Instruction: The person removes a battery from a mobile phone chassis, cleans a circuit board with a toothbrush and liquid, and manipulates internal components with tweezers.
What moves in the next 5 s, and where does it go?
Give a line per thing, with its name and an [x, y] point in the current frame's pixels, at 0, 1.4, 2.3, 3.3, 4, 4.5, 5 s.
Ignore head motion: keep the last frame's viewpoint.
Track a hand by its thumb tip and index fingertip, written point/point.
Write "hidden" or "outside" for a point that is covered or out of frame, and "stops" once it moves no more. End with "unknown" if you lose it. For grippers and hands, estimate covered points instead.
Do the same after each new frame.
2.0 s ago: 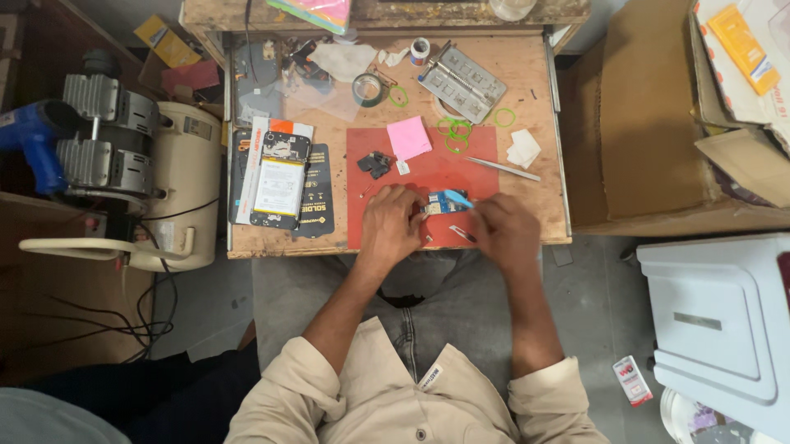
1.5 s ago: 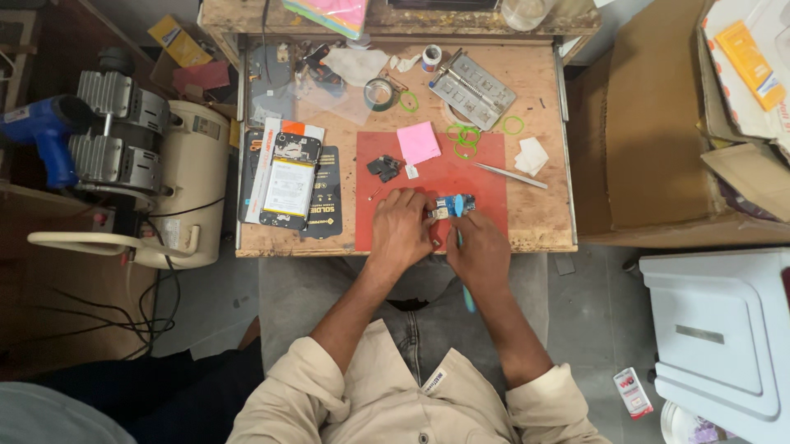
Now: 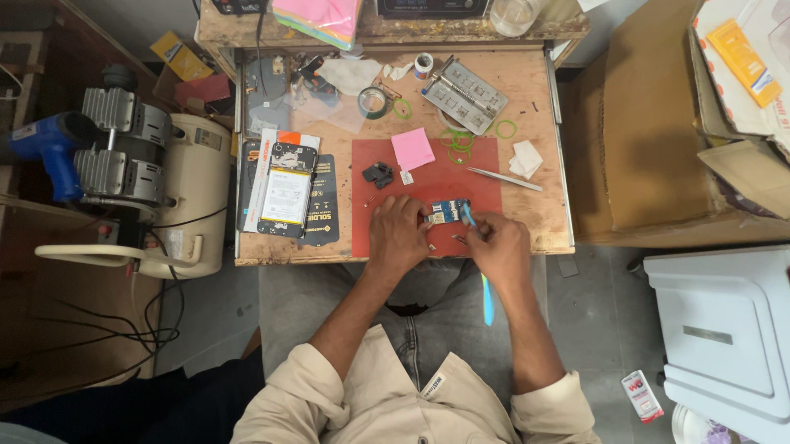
blue and green toothbrush: [480, 263] [491, 241] [512, 217] [507, 202] [512, 204] [522, 210] [522, 210]
small blue circuit board: [447, 212] [450, 212] [450, 212] [448, 214] [449, 214] [450, 214] [421, 211]
left hand: [429, 227]/[424, 214] [429, 225]/[425, 214] [427, 224]/[424, 214] [427, 225]/[425, 213] [428, 227]/[425, 215] [427, 226]/[421, 219] [399, 205]/[401, 194]
right hand: [472, 229]/[473, 215] [466, 236]/[462, 222] [474, 212]/[473, 204] [466, 198]/[459, 195] [483, 196]/[477, 183] [468, 246]/[481, 233] [465, 256]/[469, 251]

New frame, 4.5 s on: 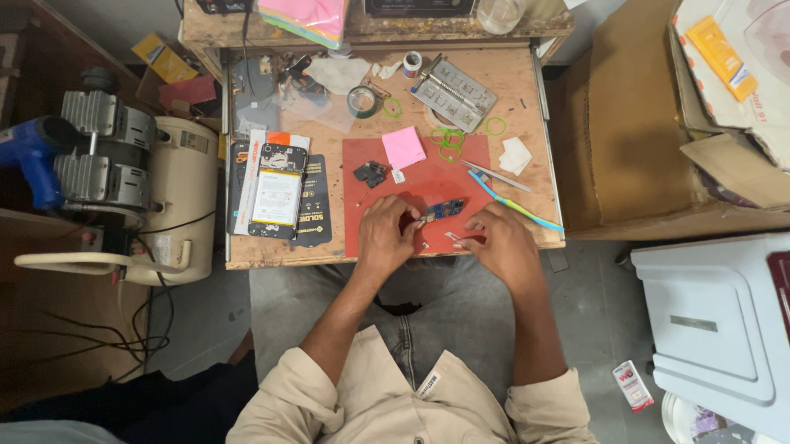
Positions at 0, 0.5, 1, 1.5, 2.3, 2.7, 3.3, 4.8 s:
small blue circuit board: [441, 211] [412, 209] [413, 219] stops
small metal scalpel blade: [458, 239] [453, 248] [457, 218] [457, 211] [437, 223] [438, 223] [436, 223] [450, 216]
left hand: [418, 223]/[412, 216] [390, 203]/[391, 193] [407, 214]/[405, 188] [418, 228]/[417, 196] [410, 223]/[416, 197] [412, 224]/[416, 198] [414, 226]/[416, 199] [411, 230]/[412, 204]
right hand: [460, 242]/[472, 228] [457, 252]/[460, 247] [456, 216]/[452, 210] [454, 217]/[452, 197] [431, 223]/[433, 214] [433, 220]/[434, 212] [432, 224]/[430, 216] [453, 216]/[449, 209]

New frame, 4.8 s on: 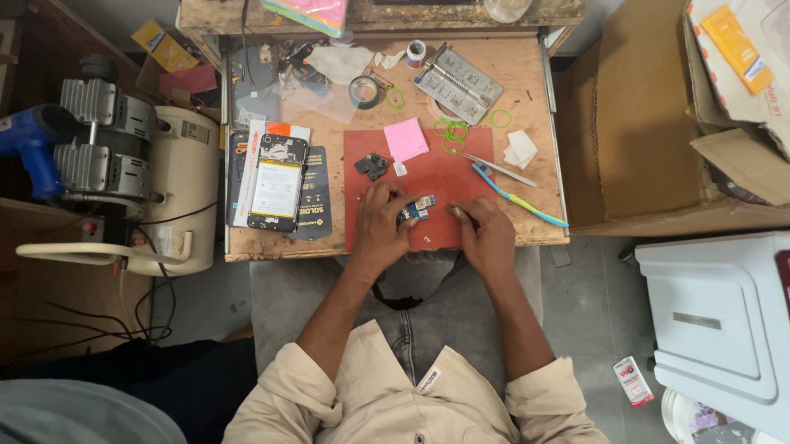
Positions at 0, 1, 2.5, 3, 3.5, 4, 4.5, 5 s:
small metal scalpel blade: [454, 210] [458, 218] [436, 216] [428, 217] [425, 214] [423, 212] [451, 212] [443, 219]
left hand: [414, 223]/[415, 197] [409, 232]/[415, 186] [410, 235]/[413, 195] [409, 235]/[413, 186] [408, 236]/[410, 181] [408, 235]/[408, 183] stops
right hand: [457, 210]/[453, 202] [455, 219]/[462, 214] [430, 216]/[433, 212] [423, 214]/[424, 207] [419, 213]/[421, 206] [419, 211]/[420, 204] [451, 212]/[454, 208] [438, 219]/[442, 216]

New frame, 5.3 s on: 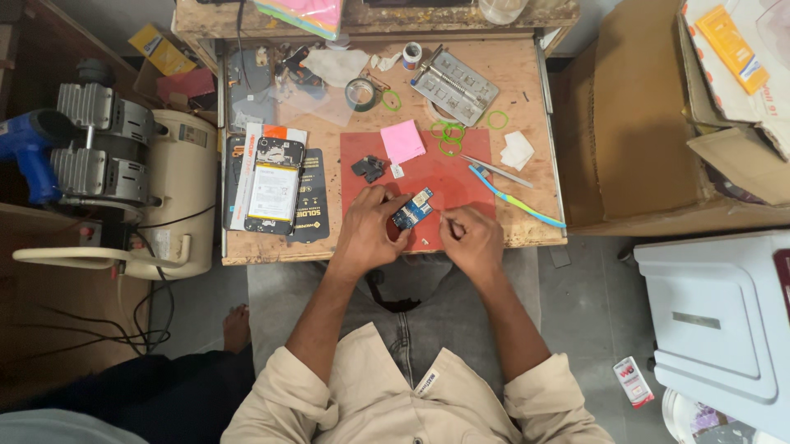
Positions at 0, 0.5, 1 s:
small metal scalpel blade: [446, 217] [457, 207] [443, 201]
left hand: [406, 231]/[408, 194] [395, 208]/[393, 190] [412, 226]/[402, 197]
right hand: [441, 219]/[444, 214] [455, 209]/[456, 202] [440, 205]/[441, 198]

